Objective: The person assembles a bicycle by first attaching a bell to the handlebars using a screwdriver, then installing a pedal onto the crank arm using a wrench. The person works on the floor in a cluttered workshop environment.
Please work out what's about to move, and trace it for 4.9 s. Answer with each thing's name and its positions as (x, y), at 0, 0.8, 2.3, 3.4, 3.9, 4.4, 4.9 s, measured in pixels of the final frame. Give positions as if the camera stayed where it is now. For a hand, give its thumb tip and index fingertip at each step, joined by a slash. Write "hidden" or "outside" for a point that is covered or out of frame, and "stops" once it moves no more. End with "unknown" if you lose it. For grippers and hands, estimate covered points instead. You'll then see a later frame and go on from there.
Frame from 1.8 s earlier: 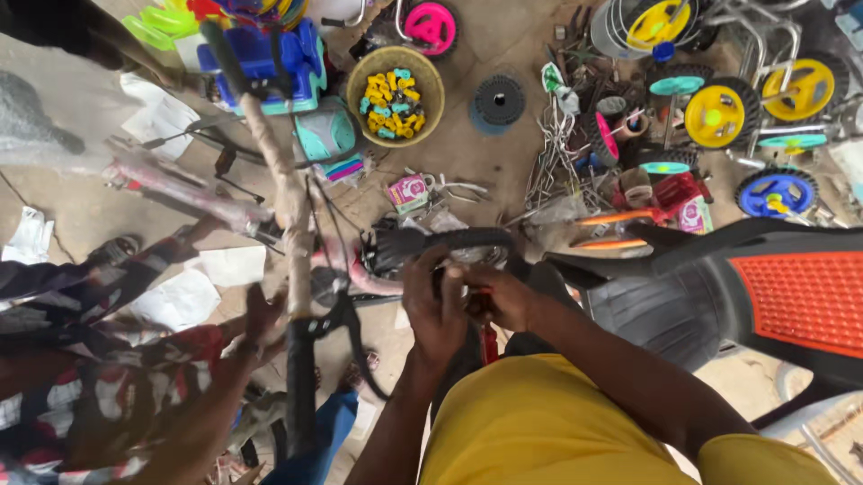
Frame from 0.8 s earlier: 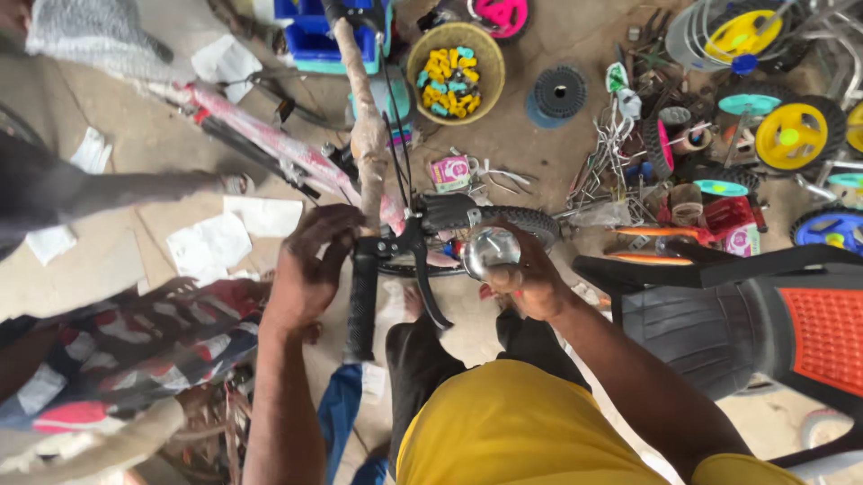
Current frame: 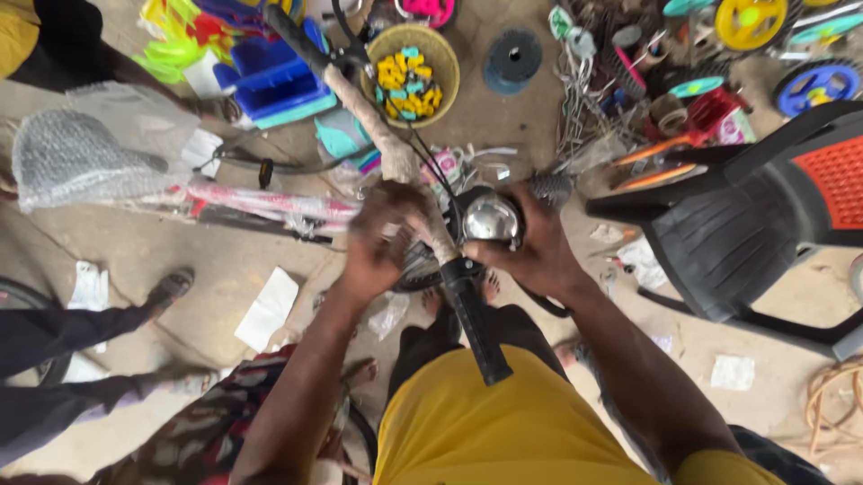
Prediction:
chrome bicycle bell: (491, 221) (510, 255) (487, 276) (471, 282) (474, 269) (427, 265) (407, 232)
pink bicycle in protective wrap: (359, 216) (353, 218) (378, 219) (357, 227) (387, 215) (351, 221) (336, 219)
left hand: (406, 216)/(413, 198) (455, 216)/(451, 212) (426, 234)/(440, 236) (420, 249)/(428, 238) (415, 253)/(449, 238) (420, 299)/(465, 243) (409, 225)/(425, 226)
right hand: (473, 252)/(492, 196) (486, 285)/(506, 235) (450, 295)/(499, 260) (436, 297)/(483, 267) (433, 284)/(484, 256) (428, 277)/(458, 246) (640, 390)/(598, 363)

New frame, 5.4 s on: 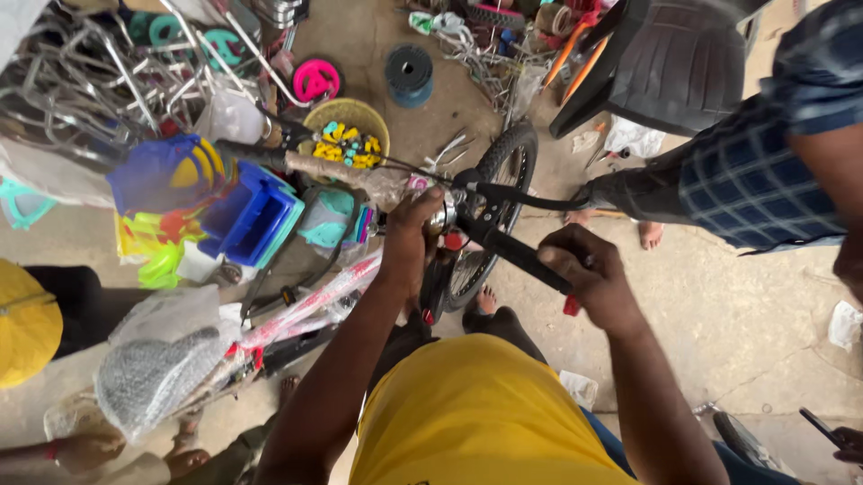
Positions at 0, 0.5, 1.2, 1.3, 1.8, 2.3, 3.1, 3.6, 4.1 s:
chrome bicycle bell: (440, 214) (435, 211) (440, 209) (438, 214) (443, 192) (455, 195) (450, 188) stops
red-handled screwdriver: (573, 302) (471, 280) (448, 291) (439, 303) (394, 292) (407, 293) (395, 276) (377, 262) (370, 258)
left hand: (436, 190)/(445, 207) (447, 195)/(433, 202) (440, 186)/(435, 185) (433, 190)/(439, 192) (457, 194)/(459, 191) (461, 205)/(476, 197) (459, 195)/(467, 193) (458, 192)/(467, 189) (456, 189)/(465, 180)
right hand: (557, 246)/(554, 247) (476, 222)/(469, 199) (463, 217)/(457, 224) (462, 227)/(460, 234) (449, 230)/(446, 234) (467, 262)/(463, 247) (468, 235)/(469, 229) (465, 217)/(464, 213) (461, 213)/(454, 215)

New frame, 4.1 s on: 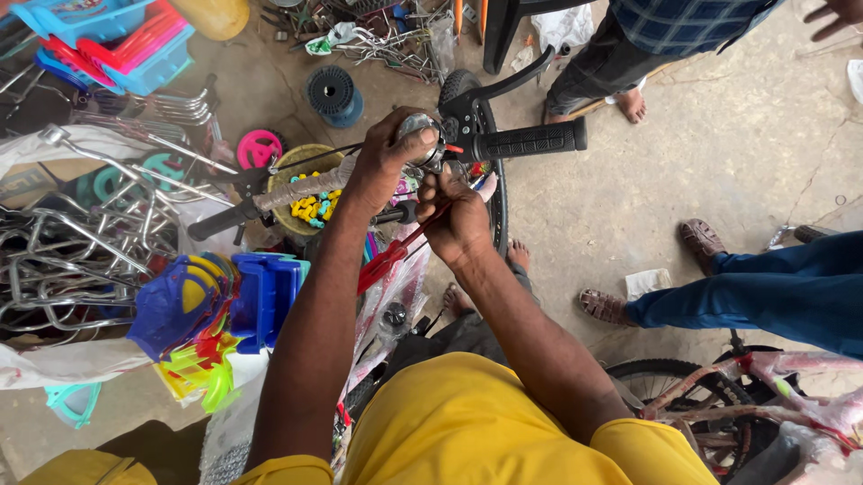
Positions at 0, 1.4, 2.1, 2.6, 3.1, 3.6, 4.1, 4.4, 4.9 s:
red-handled screwdriver: (390, 257) (406, 248) (399, 260) (394, 259) (401, 257) (484, 328) (520, 257) (494, 232) (479, 228)
pink bicycle in protective wrap: (405, 238) (407, 240) (412, 236) (413, 238) (416, 234) (421, 226) stops
left hand: (429, 136)/(433, 129) (432, 119)/(432, 103) (418, 115)/(430, 90) (427, 133)/(430, 95) (429, 170)/(429, 102) (432, 172)/(422, 106) (433, 179)/(429, 114) (429, 177)/(426, 112) (434, 184)/(427, 108)
right hand: (448, 167)/(443, 172) (443, 177)/(435, 180) (444, 170)/(442, 176) (441, 176)/(437, 181) (437, 168)/(441, 172) (470, 286)/(469, 285) (516, 288)/(517, 255) (497, 256)/(505, 224) (482, 252)/(494, 219)

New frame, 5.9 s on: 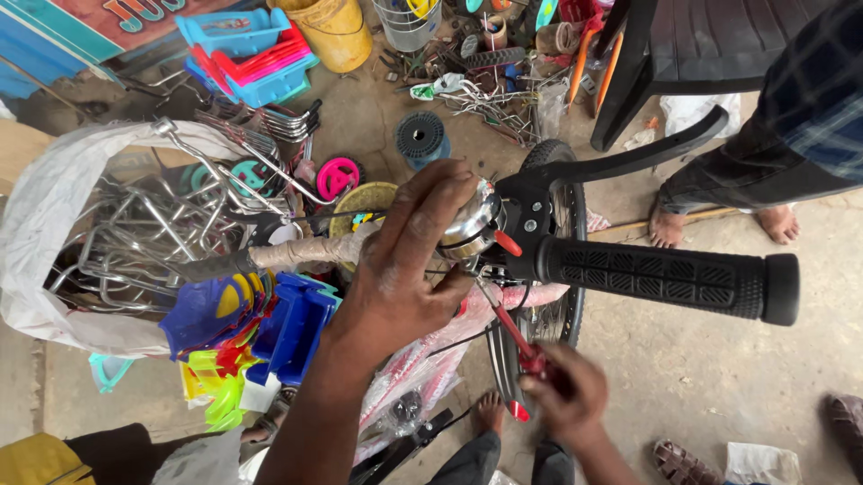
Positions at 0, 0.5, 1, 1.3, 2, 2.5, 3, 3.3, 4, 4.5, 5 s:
left hand: (468, 262)/(465, 181) (466, 264)/(455, 181) (465, 265)/(469, 192) (459, 265)/(461, 197) (463, 263)/(454, 187) (463, 265)/(452, 188) (454, 261)/(447, 192) (461, 259)/(449, 192) (467, 256)/(454, 196) (461, 257)/(450, 193) (458, 257)/(447, 190)
right hand: (521, 383)/(531, 372) (549, 371)/(520, 359) (554, 374)/(556, 342) (548, 362)/(527, 349) (533, 372)/(543, 336) (545, 359)/(527, 348) (558, 339)/(559, 319) (560, 352)/(533, 338) (561, 364)/(540, 348) (563, 341)/(539, 339) (557, 339)/(552, 328)

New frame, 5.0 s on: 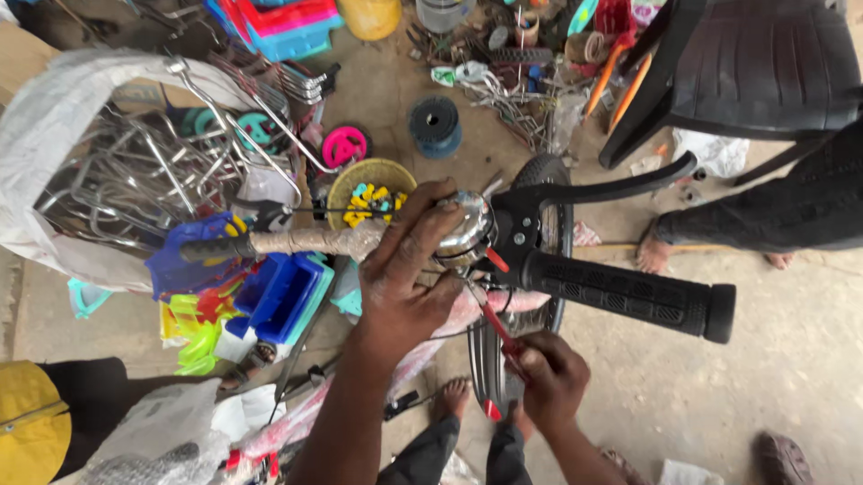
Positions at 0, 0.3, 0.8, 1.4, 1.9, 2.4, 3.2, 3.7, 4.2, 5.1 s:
chrome bicycle bell: (462, 228) (461, 224) (465, 208) (479, 215) stops
red-handled screwdriver: (506, 339) (516, 347) (515, 413) (591, 429) (520, 340) (444, 269) (406, 183) (402, 198) (397, 206) (641, 380)
pink bicycle in protective wrap: (440, 326) (435, 327) (435, 325) (390, 325) (390, 324) (410, 315) (415, 323) (419, 326) (418, 332) (425, 332)
left hand: (452, 265)/(454, 207) (460, 261)/(453, 206) (495, 204)/(473, 189) (503, 224)/(477, 179) (512, 366)/(509, 348) (454, 302)/(448, 301) (445, 184)/(455, 194) (439, 189)/(449, 202) (435, 189)/(444, 201) (626, 401)/(609, 379)
right hand: (529, 349)/(526, 337) (536, 347)/(515, 349) (536, 425)/(518, 430) (585, 452)/(595, 426) (542, 288)/(571, 249) (547, 243)/(619, 235) (458, 8)/(473, 75) outside/(487, 13) (509, 69)/(507, 101) (704, 396)/(690, 354)

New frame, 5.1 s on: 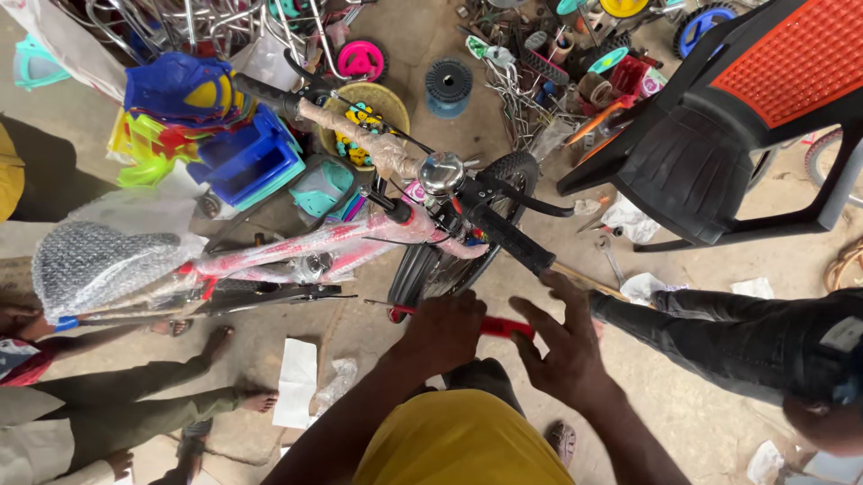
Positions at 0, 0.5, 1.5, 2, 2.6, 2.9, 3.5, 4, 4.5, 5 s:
red-handled screwdriver: (492, 326) (516, 332) (507, 274) (493, 267) (479, 262) (484, 262) (483, 257) (472, 263) (481, 263) (481, 249)
pink bicycle in protective wrap: (375, 232) (375, 232) (387, 207) (387, 200) (381, 203) (381, 201) (385, 193) (378, 200) (379, 205) (376, 207)
left hand: (478, 334)/(474, 319) (497, 329)/(500, 292) (459, 197)/(423, 185) (453, 191)/(425, 181) (442, 193)/(414, 185) (449, 201)/(406, 181) (446, 190)/(430, 167) (439, 195)/(424, 170) (441, 199)/(424, 168) (434, 200)/(412, 169)
right hand: (514, 332)/(517, 303) (523, 344)/(523, 334) (514, 290)/(510, 269) (491, 280)/(488, 260) (485, 265)/(475, 262) (498, 258)/(489, 247) (490, 264)/(478, 263) (483, 268)/(470, 262) (493, 262)/(470, 257) (483, 255)/(478, 238)

